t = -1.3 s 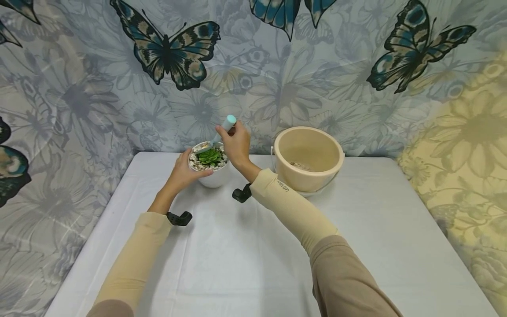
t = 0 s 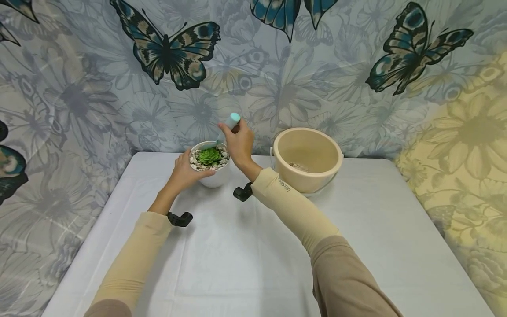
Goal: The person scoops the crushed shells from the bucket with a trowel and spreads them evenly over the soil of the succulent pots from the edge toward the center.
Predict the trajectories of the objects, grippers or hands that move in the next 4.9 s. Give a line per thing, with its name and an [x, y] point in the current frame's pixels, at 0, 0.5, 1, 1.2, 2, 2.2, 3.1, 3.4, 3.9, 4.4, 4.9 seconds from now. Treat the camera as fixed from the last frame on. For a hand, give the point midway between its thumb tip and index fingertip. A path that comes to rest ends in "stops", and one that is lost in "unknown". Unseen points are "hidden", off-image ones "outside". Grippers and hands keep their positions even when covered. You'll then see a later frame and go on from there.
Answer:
light blue plastic trowel: [222, 134] [222, 133] [223, 132] [225, 131] [231, 132] [234, 134] [245, 135] [249, 135] [257, 133] [268, 132] [282, 134]
right hand: [229, 123] [229, 123] [231, 121] [233, 121] [239, 122] [242, 124] [258, 125] [264, 124] [273, 121] [285, 118] [302, 120]

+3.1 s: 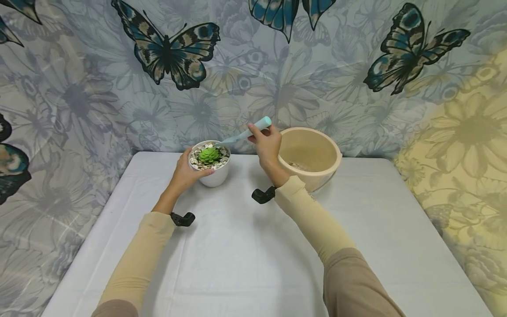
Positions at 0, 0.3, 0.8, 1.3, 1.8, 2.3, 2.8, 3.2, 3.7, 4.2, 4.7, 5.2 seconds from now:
light blue plastic trowel: [244, 135] [248, 135] [256, 132] [267, 131] [281, 133] [294, 134] [308, 132] [314, 134] [310, 141] [305, 148] [298, 150] [303, 151]
right hand: [257, 124] [263, 123] [272, 120] [284, 117] [300, 119] [315, 120] [332, 118] [336, 119] [326, 128] [315, 137] [305, 141] [313, 139]

